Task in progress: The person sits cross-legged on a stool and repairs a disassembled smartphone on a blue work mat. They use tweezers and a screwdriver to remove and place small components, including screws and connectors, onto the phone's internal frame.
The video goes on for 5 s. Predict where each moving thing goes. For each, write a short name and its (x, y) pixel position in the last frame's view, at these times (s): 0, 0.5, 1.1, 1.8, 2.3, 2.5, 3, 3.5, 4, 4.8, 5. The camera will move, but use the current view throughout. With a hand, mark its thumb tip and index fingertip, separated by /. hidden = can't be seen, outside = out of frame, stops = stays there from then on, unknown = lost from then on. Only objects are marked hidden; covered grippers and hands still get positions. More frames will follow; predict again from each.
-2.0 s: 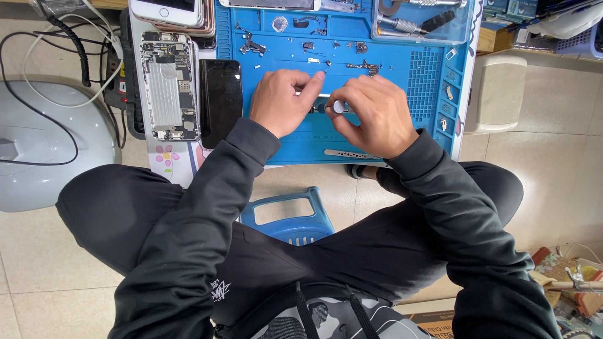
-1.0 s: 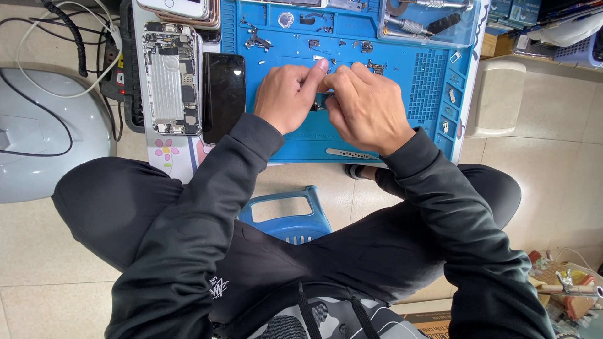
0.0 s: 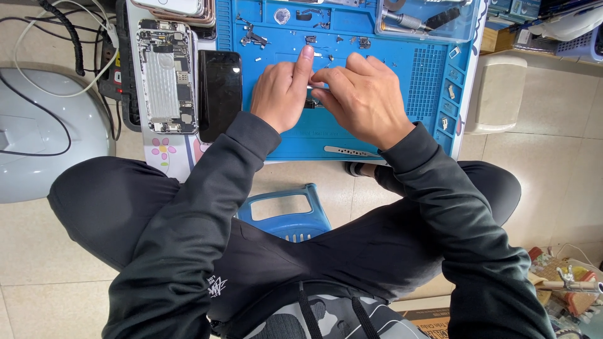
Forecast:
silver phone back housing: (312, 99) (314, 99) (313, 99) (320, 99) (336, 97) (337, 100) (318, 105) stops
silver precision screwdriver: hidden hidden hidden hidden (454, 2) (436, 7) (423, 12) stops
curved metal tweezers: (349, 151) (349, 151) (349, 151) (349, 151) (349, 151) (349, 151) (349, 151) (350, 149) (351, 140) (450, 111) (445, 108)
left hand: (310, 54)/(311, 94) (310, 54)/(314, 93) (310, 55)/(303, 97) (315, 57)/(322, 93) (339, 92)/(326, 89) (336, 90)/(324, 92) (321, 89)/(316, 89) (313, 85)/(310, 80) (301, 69)/(298, 73) (267, 53)/(251, 62) (260, 61)/(251, 59)
right hand: (313, 87)/(318, 79) (331, 83)/(319, 82) (319, 85)/(312, 80) (335, 90)/(328, 80) outside (447, 3)/(445, 2) (445, 20)/(441, 10) (365, 159)/(367, 151) (373, 147)/(375, 145) (433, 105)/(438, 95) (428, 104)/(429, 97)

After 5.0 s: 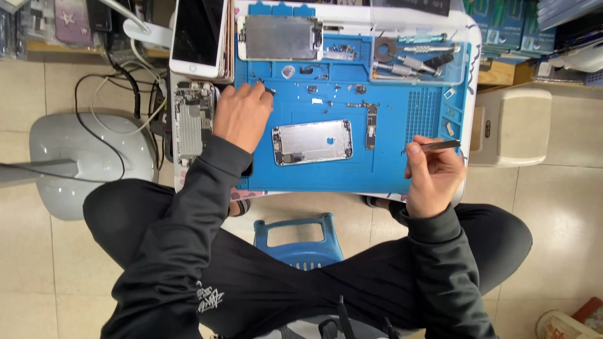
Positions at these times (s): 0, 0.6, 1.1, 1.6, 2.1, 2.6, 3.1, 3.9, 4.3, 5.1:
curved metal tweezers: (436, 146) (413, 147) (397, 120) (370, 117) (379, 133) (377, 135) (381, 131) (381, 111) (367, 131) (364, 131)
tiny phone component: hidden (299, 134) (335, 123) (344, 111) (356, 131) (352, 133) (352, 131) (341, 111) stops
left hand: (270, 107)/(262, 106) (301, 137)/(297, 127) (334, 123)/(333, 113) (342, 117)/(338, 102) (353, 137)/(354, 123) (351, 135)/(356, 131) (350, 131)/(359, 135) (338, 112)/(344, 116) (340, 114)/(346, 116) (342, 117)/(346, 118)
right hand: (411, 143)/(414, 137) (392, 144)/(389, 144) (425, 156)/(392, 106) (348, 113)/(347, 98) (354, 132)/(353, 126) (353, 133)/(353, 130) (352, 130)/(357, 129) (383, 107)/(361, 113) (362, 121)/(347, 112) (355, 126)/(343, 112)

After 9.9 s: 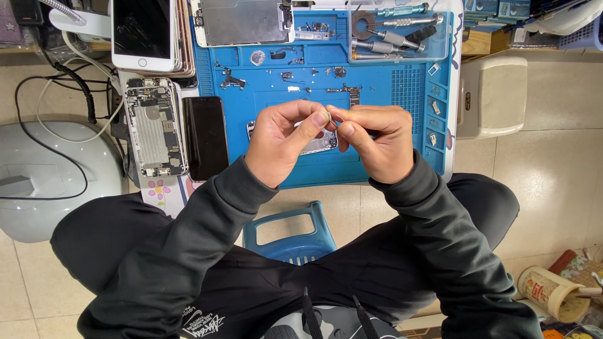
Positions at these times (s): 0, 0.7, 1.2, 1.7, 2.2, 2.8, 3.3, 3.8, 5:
curved metal tweezers: (351, 128) (353, 126) (370, 123) (368, 132) (360, 143) (350, 137) (365, 131) (372, 122) (350, 132)
left hand: (328, 114)/(335, 118) (334, 119)/(338, 124) (331, 116)/(335, 120) (328, 121)/(332, 121) (326, 127)/(329, 123) (328, 122)/(329, 118) (333, 126)/(335, 128) (325, 121)/(329, 122) (329, 122)/(332, 121)
right hand: (339, 123)/(325, 110) (338, 117)/(326, 111) (334, 120)/(337, 108) (348, 116)/(342, 120) (349, 121)/(338, 125) (342, 122)/(334, 120) (332, 127)/(330, 120) (344, 128)/(342, 106) (341, 125)/(320, 113)

